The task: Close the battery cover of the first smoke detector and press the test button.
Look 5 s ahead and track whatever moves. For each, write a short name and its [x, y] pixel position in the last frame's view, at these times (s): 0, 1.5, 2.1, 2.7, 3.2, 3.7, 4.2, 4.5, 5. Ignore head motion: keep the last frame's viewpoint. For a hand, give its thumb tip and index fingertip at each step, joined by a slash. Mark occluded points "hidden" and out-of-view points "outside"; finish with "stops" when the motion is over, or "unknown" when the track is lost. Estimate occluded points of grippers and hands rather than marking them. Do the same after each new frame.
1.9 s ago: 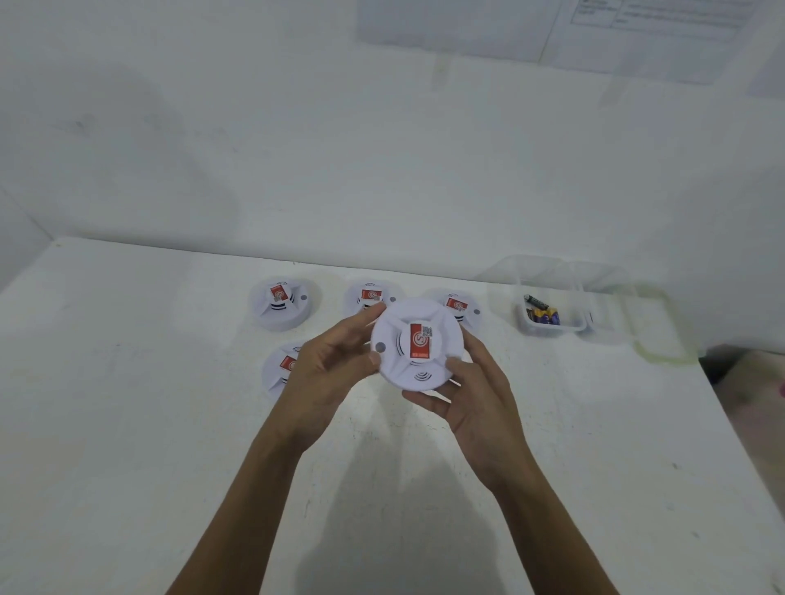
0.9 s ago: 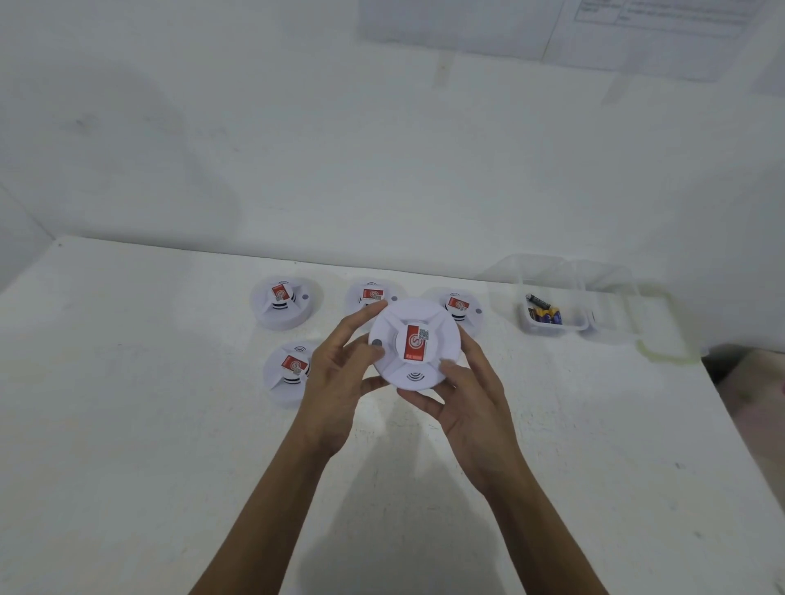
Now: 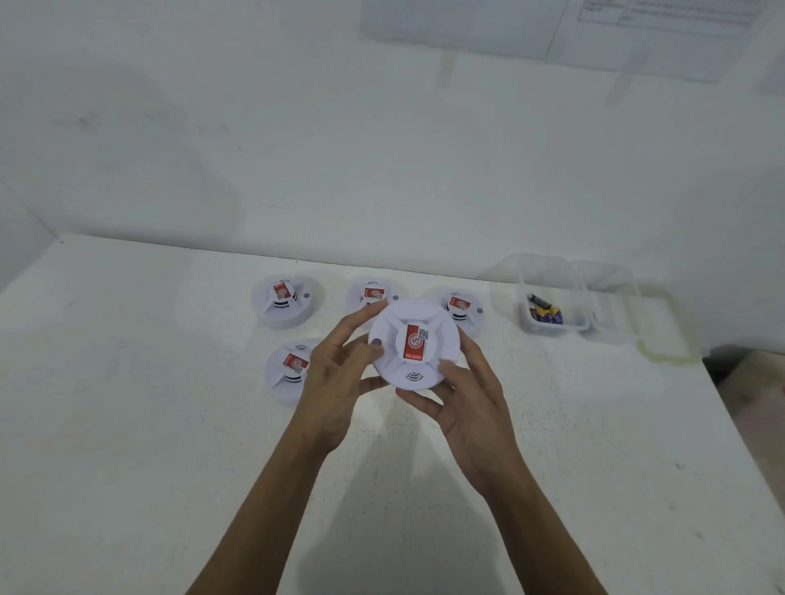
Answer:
white round smoke detector with red label: [413, 345] [416, 348] [416, 350] [417, 351] [415, 352] [409, 359] [399, 373] [396, 378] [393, 382]
left hand: [380, 337]/[385, 304] [387, 348]/[384, 309] [388, 349]/[384, 310] [389, 351]/[385, 310] [388, 349]/[383, 311] [385, 353]/[376, 320] [377, 369]/[377, 347] [370, 375]/[363, 356] [358, 378]/[359, 361]
right hand: [442, 361]/[440, 328] [443, 363]/[440, 333] [446, 354]/[435, 337] [446, 359]/[433, 338] [445, 363]/[439, 336] [430, 366]/[433, 342] [423, 374]/[428, 359] [421, 384]/[420, 372] [425, 375]/[433, 357]

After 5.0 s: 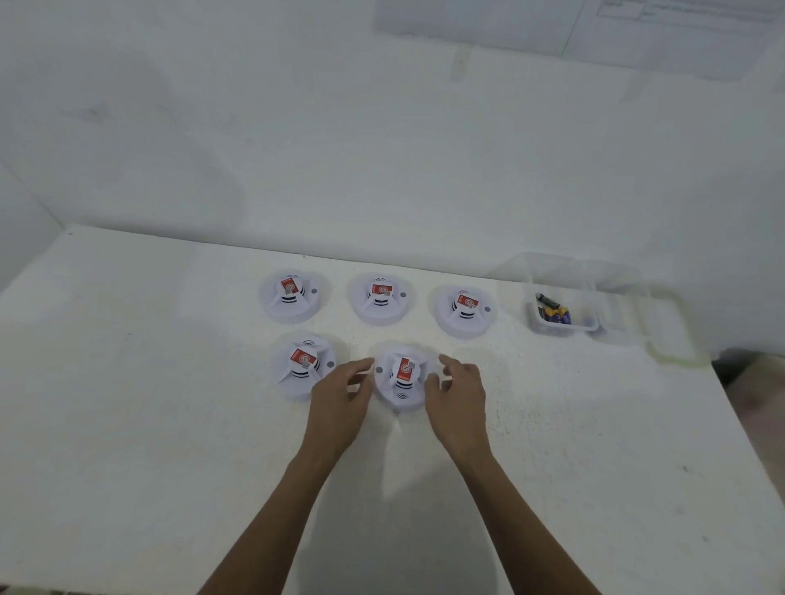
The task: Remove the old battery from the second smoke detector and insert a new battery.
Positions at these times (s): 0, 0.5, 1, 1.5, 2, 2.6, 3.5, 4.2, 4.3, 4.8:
white round smoke detector with red label: [303, 364] [303, 364] [305, 356] [392, 347] [462, 373] [491, 382] [500, 374] [518, 368] [517, 367] [511, 373]
white plastic battery cover plate: hidden hidden hidden hidden [446, 366] [470, 373] [495, 370] [515, 352] [533, 350] [551, 393]
left hand: [366, 374]/[366, 357] [288, 362]/[275, 339] [302, 355]/[278, 335] [389, 326]/[379, 295] [410, 337]/[442, 318] [425, 349]/[451, 329] [429, 348]/[472, 325] [431, 344]/[481, 322] [430, 342]/[477, 319] [446, 342]/[465, 321]
right hand: [433, 372]/[440, 355] [338, 358]/[335, 341] [335, 346]/[333, 339] [408, 353]/[423, 355] [454, 392]/[450, 367] [513, 388]/[483, 359] [461, 379]/[506, 314] [485, 369]/[531, 312] [509, 367]/[544, 322] [556, 388]/[550, 387]

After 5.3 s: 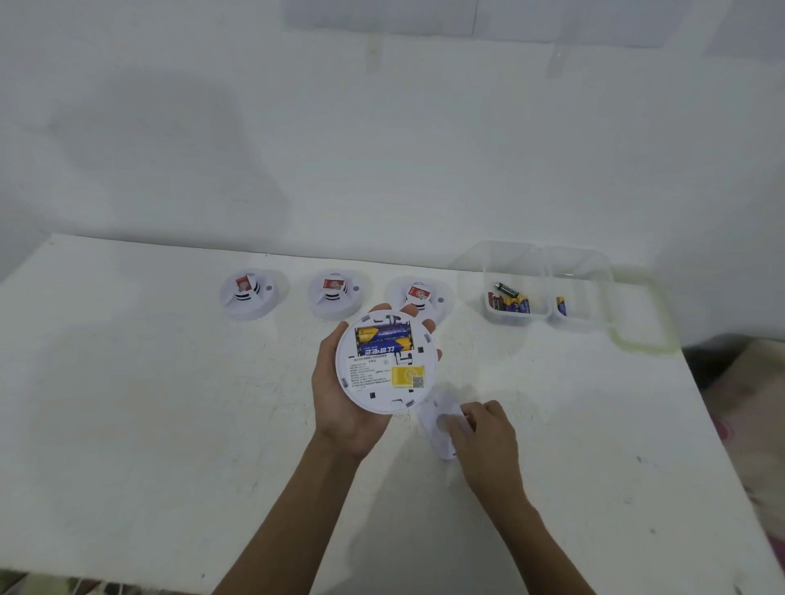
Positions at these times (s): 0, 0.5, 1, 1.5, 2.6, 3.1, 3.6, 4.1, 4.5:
white round smoke detector with red label: [386, 361] [385, 363] [397, 365] [400, 361] [391, 365] [396, 364] [395, 344] [407, 333] [410, 327]
blue and yellow battery: [384, 346] [384, 346] [396, 350] [407, 345] hidden hidden [490, 282] [595, 307] hidden
blue and yellow battery: [383, 332] [383, 332] [383, 332] [383, 332] [390, 334] [399, 332] [463, 274] [581, 305] hidden
left hand: [361, 330]/[396, 310] [342, 336]/[378, 316] [355, 338]/[388, 320] [359, 335]/[396, 315] [356, 330]/[394, 317] [366, 327]/[396, 328] [370, 306]/[414, 294] [381, 299]/[428, 288] [392, 291]/[436, 283]
right hand: [451, 414]/[455, 417] [438, 349]/[449, 350] [395, 355]/[422, 335] [403, 336]/[428, 332] [388, 338]/[375, 329] [392, 341]/[382, 331] [454, 290]/[460, 267] [580, 294]/[578, 291] [574, 302]/[580, 306]

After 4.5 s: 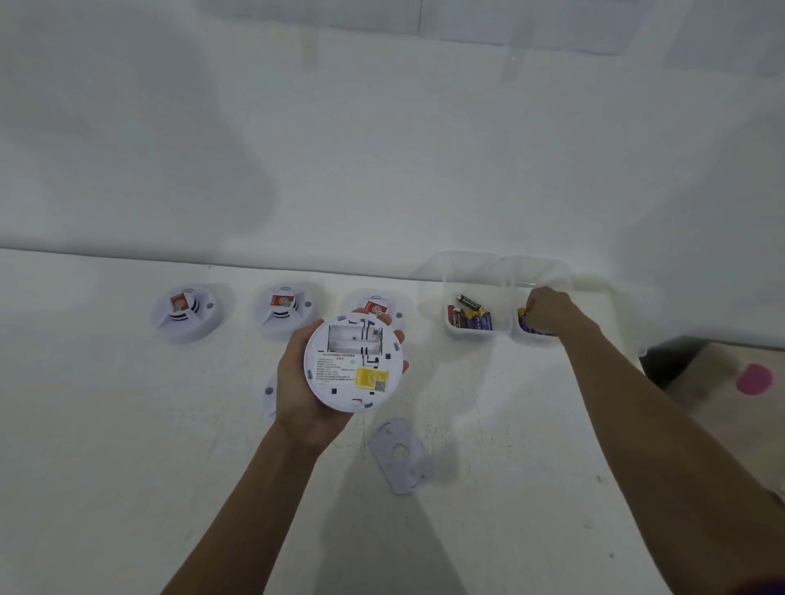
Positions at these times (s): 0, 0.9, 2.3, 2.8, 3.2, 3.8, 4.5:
white round smoke detector with red label: [353, 362] [352, 356] [331, 358] [338, 363] [345, 372] [345, 377] [326, 367]
black Eveready battery: [470, 302] [467, 301] [468, 280] [412, 294] [332, 341] [314, 354] [280, 370]
blue and yellow battery: hidden hidden [475, 302] [433, 308] [374, 352] [367, 348] [359, 344]
left hand: [333, 321]/[382, 311] [321, 321]/[372, 307] [307, 323]/[349, 308] [312, 326]/[358, 315] [304, 340]/[343, 334] [310, 343]/[348, 349] [302, 326]/[348, 313]
right hand: [535, 315]/[541, 321] [478, 311]/[483, 309] [471, 279]/[468, 272] [435, 289]/[428, 272] [361, 334]/[346, 325] [349, 357]/[316, 339] [346, 326]/[346, 316]

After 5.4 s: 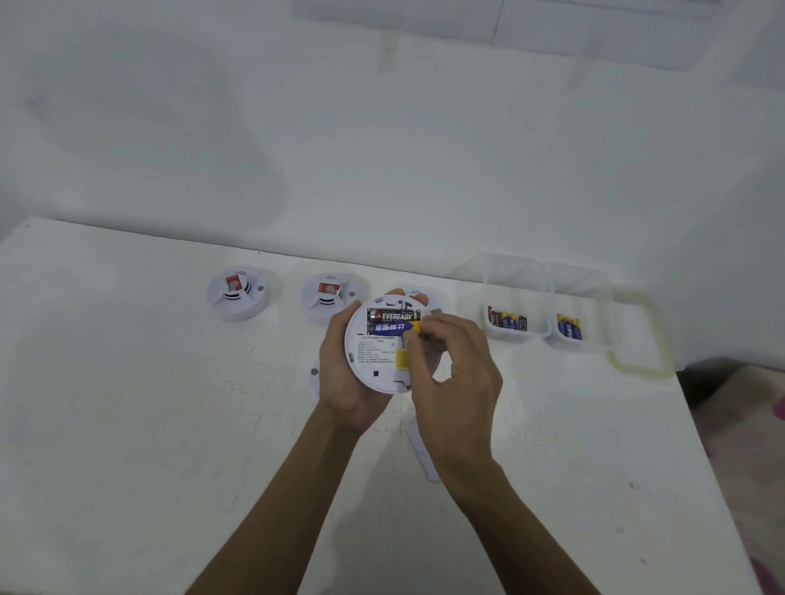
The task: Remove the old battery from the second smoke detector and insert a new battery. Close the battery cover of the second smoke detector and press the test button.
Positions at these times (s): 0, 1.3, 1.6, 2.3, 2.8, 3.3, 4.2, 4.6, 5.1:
white round smoke detector with red label: [391, 343] [380, 362] [380, 363] [386, 366] [389, 367] [389, 366] [400, 352] [421, 343] [416, 343]
white plastic battery cover plate: [423, 450] [430, 435] [439, 424] [406, 362] [393, 367] [394, 367] hidden hidden hidden
blue and yellow battery: [394, 328] [378, 350] [378, 350] [378, 350] hidden hidden hidden hidden hidden
left hand: [341, 332]/[426, 285] [360, 328]/[400, 317] [356, 330]/[397, 317] [356, 330]/[377, 320] [352, 341]/[377, 330] [350, 342]/[375, 329] [369, 325]/[396, 309] [392, 334]/[401, 297] [380, 335]/[389, 297]
right hand: [407, 339]/[422, 326] [415, 439]/[447, 419] [439, 424]/[446, 433] [370, 379]/[409, 342] [359, 396]/[396, 359] [361, 368]/[397, 331] [398, 363]/[415, 332] [460, 356]/[449, 330] [448, 361]/[446, 336]

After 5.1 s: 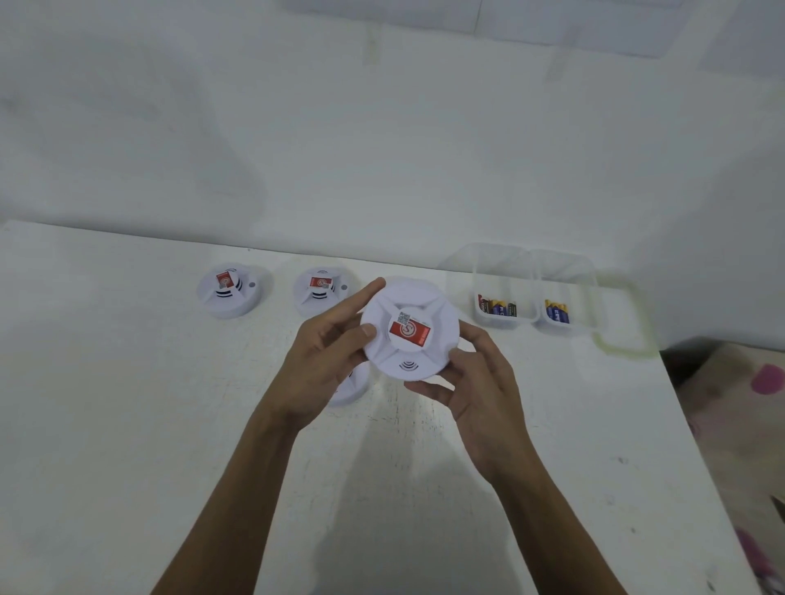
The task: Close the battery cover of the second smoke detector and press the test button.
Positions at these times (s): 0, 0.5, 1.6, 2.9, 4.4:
white round smoke detector with red label: [410, 329] [411, 333] [413, 338] [411, 344] [391, 349]
left hand: [375, 322]/[383, 284] [376, 324]/[388, 286] [381, 328]/[395, 288] [369, 345]/[390, 300] [348, 347]/[368, 300]
right hand: [442, 345]/[439, 321] [444, 342]/[443, 310] [449, 348]/[444, 315] [445, 352]/[443, 322] [428, 363]/[427, 327]

